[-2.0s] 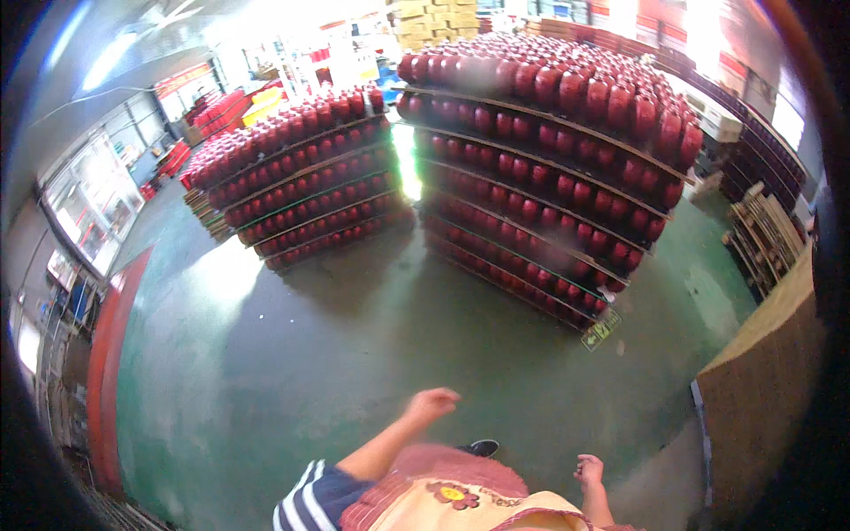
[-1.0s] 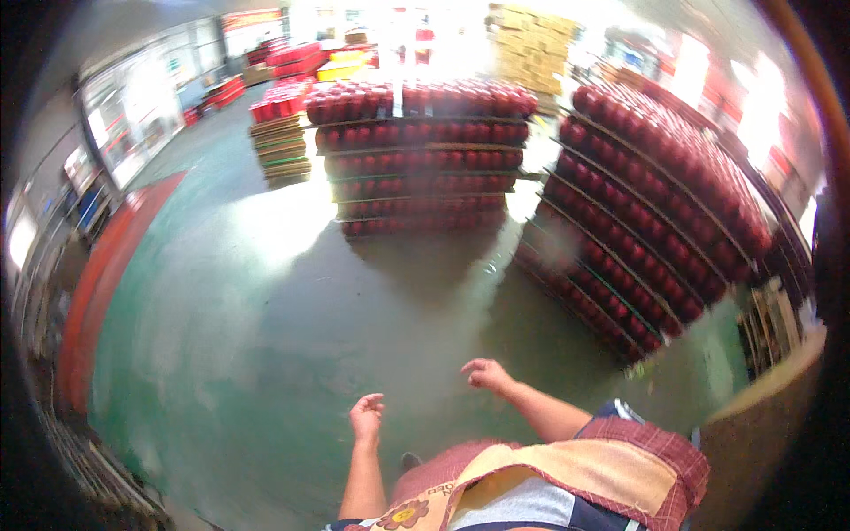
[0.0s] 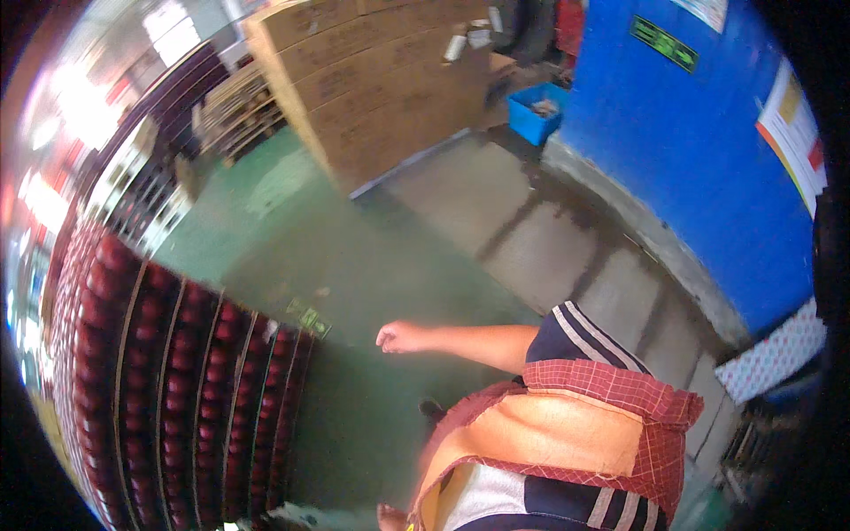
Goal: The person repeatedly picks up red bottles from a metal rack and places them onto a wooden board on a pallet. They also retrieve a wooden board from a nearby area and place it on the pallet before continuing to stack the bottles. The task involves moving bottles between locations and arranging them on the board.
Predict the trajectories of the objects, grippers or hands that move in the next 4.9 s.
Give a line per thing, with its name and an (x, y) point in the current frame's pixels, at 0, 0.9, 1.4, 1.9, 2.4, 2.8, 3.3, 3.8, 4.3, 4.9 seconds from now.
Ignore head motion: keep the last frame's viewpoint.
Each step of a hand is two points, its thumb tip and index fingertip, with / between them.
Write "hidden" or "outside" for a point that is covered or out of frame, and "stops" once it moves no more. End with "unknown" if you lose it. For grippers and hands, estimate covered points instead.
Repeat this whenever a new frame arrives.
light plywood board: (502, 64) (502, 64) (502, 64) (502, 64) (502, 64) (485, 53) (506, 26) (514, 29) (538, 35) (554, 64)
left hand: (385, 498)/(383, 493) (399, 156)/(401, 157) (483, 65)/(484, 67) (498, 73)/(499, 73) (481, 87)/(480, 92) (480, 81)/(478, 86) (493, 44)/(490, 45) (524, 34)/(522, 36) (518, 83)/(526, 91) (516, 76)/(513, 77)
right hand: (388, 351)/(382, 344) (530, 154)/(528, 155) (545, 97)/(546, 98) (543, 96)/(543, 99) (540, 111)/(540, 115) (536, 107)/(536, 110) (520, 56)/(518, 46) (534, 38)/(533, 39) (556, 24)/(556, 26) (556, 52)/(559, 54)

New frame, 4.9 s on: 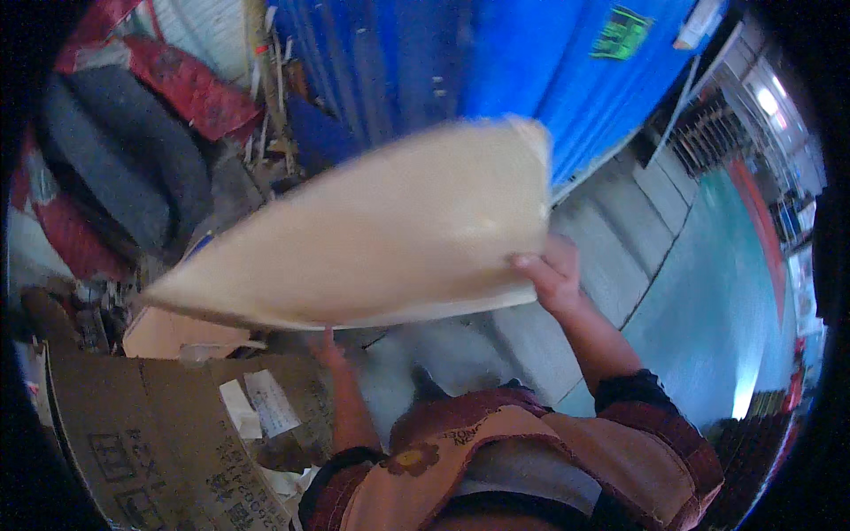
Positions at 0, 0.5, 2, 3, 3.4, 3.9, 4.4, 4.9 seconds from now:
light plywood board: (385, 232) (591, 306) (763, 288) (790, 274) (799, 285) (806, 303) (811, 308) (814, 329)
left hand: (324, 331)/(310, 328) (450, 335)/(445, 329) (748, 246)/(747, 246) (782, 245)/(782, 246) (790, 260)/(789, 261) (799, 275)/(799, 275) (802, 296)/(801, 297) (803, 317)/(802, 319)
right hand: (510, 268)/(504, 251) (684, 320)/(686, 311) (762, 316)/(756, 314) (791, 296)/(789, 295) (799, 308)/(797, 306) (807, 312)/(806, 311) (812, 310)/(812, 311) unknown

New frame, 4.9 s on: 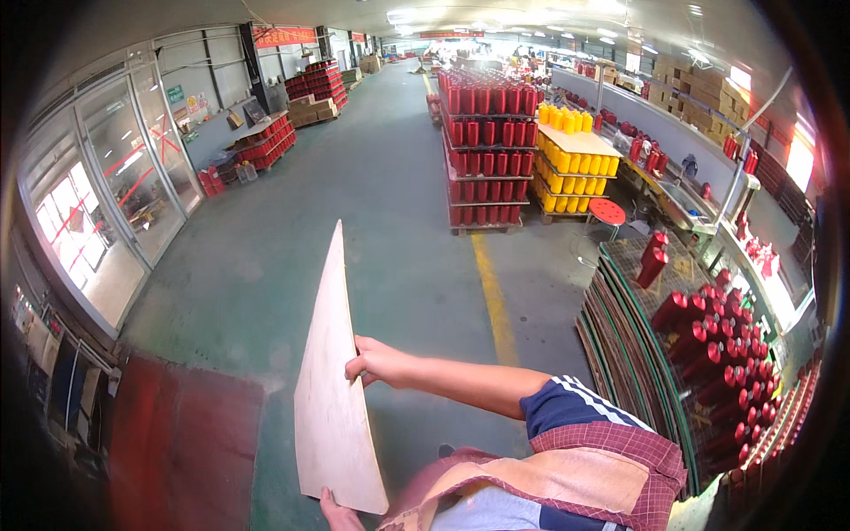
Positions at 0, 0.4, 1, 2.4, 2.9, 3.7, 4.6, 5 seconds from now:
light plywood board: (332, 392) (337, 250) (402, 112) (479, 81) (478, 83) (480, 83) (494, 82) (495, 81)
left hand: (323, 487)/(332, 478) (311, 337)/(322, 334) (348, 146)/(349, 150) (452, 73)/(455, 75) (449, 71)/(451, 72) (430, 80)/(435, 89) (422, 81)/(414, 88) (417, 81)/(409, 87)
right hand: (345, 377)/(329, 351) (346, 216)/(339, 210) (425, 105)/(427, 99) (511, 83)/(514, 85) (506, 76)/(509, 78) (489, 90)/(484, 97) (526, 82)/(519, 81) (528, 80)/(521, 77)

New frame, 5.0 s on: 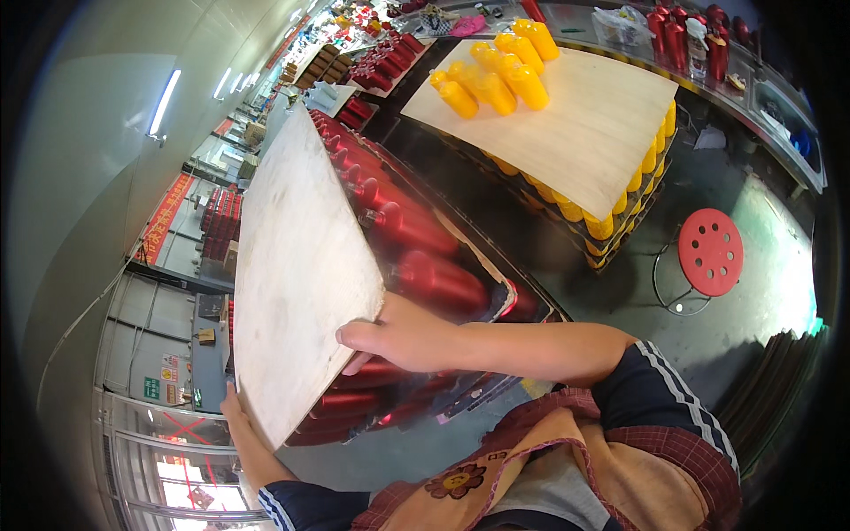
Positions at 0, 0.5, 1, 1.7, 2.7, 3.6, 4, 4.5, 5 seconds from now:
light plywood board: (299, 272) (327, 277) (324, 278) (317, 296) (282, 340) stops
left hand: (238, 380)/(245, 391) (254, 381)/(259, 391) (252, 382)/(259, 390) (256, 372)/(261, 382) (508, 506)/(531, 496) unknown
right hand: (339, 332)/(314, 315) (378, 324)/(372, 326) (400, 294)/(396, 293) (401, 287)/(406, 278) (657, 470)/(653, 461) unknown

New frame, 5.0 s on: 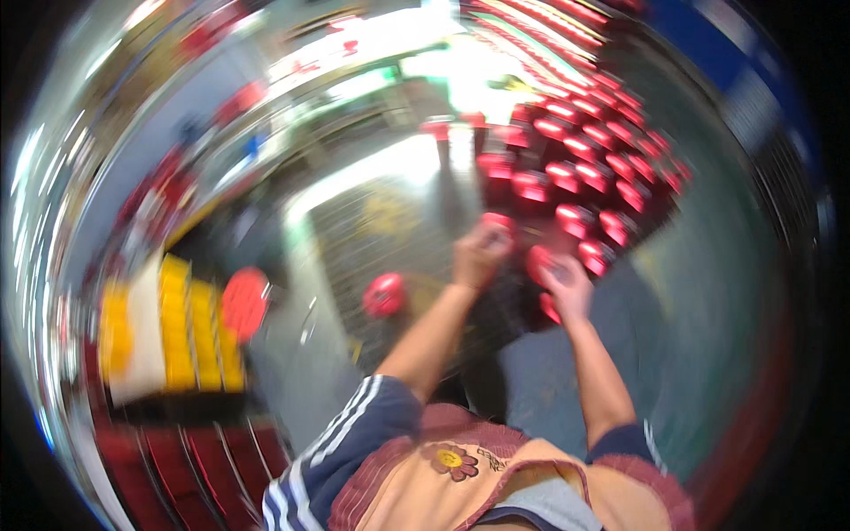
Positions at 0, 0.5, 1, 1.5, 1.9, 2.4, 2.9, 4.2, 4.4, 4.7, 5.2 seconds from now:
red metallic bottle: (423, 439) outside outside hidden hidden hidden hidden hidden hidden hidden hidden
red metallic bottle: (495, 232) (379, 513) outside hidden hidden hidden hidden hidden hidden hidden hidden
red metallic bottle: (542, 264) (485, 436) (259, 517) hidden hidden (85, 471) (85, 471) hidden hidden (77, 453) (76, 455)
red metallic bottle: (550, 307) (394, 472) outside hidden hidden (74, 442) (75, 437) (70, 425) stops
left hand: (508, 241)/(505, 232) outside/(372, 521) unknown
right hand: (545, 272)/(553, 262) (497, 438)/(492, 428) (251, 526)/(238, 515) unknown

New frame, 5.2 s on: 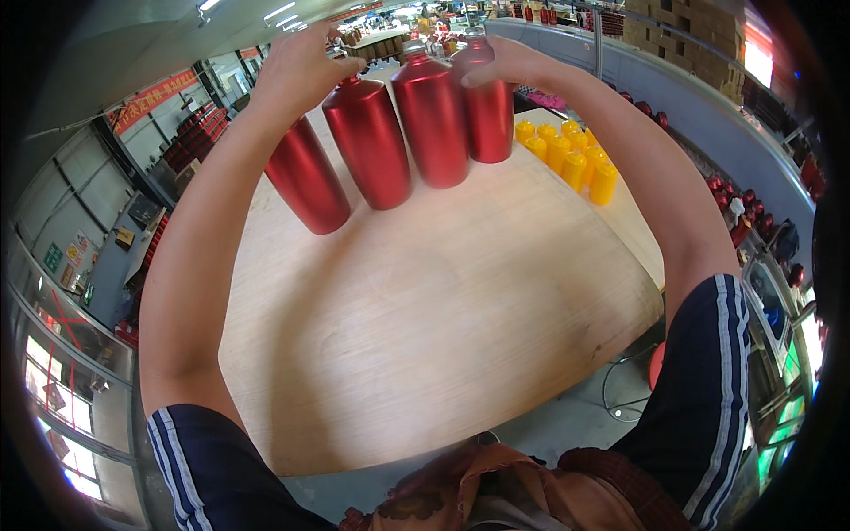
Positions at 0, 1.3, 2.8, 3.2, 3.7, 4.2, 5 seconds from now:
right hand: (467, 83)/(469, 56) outside unknown

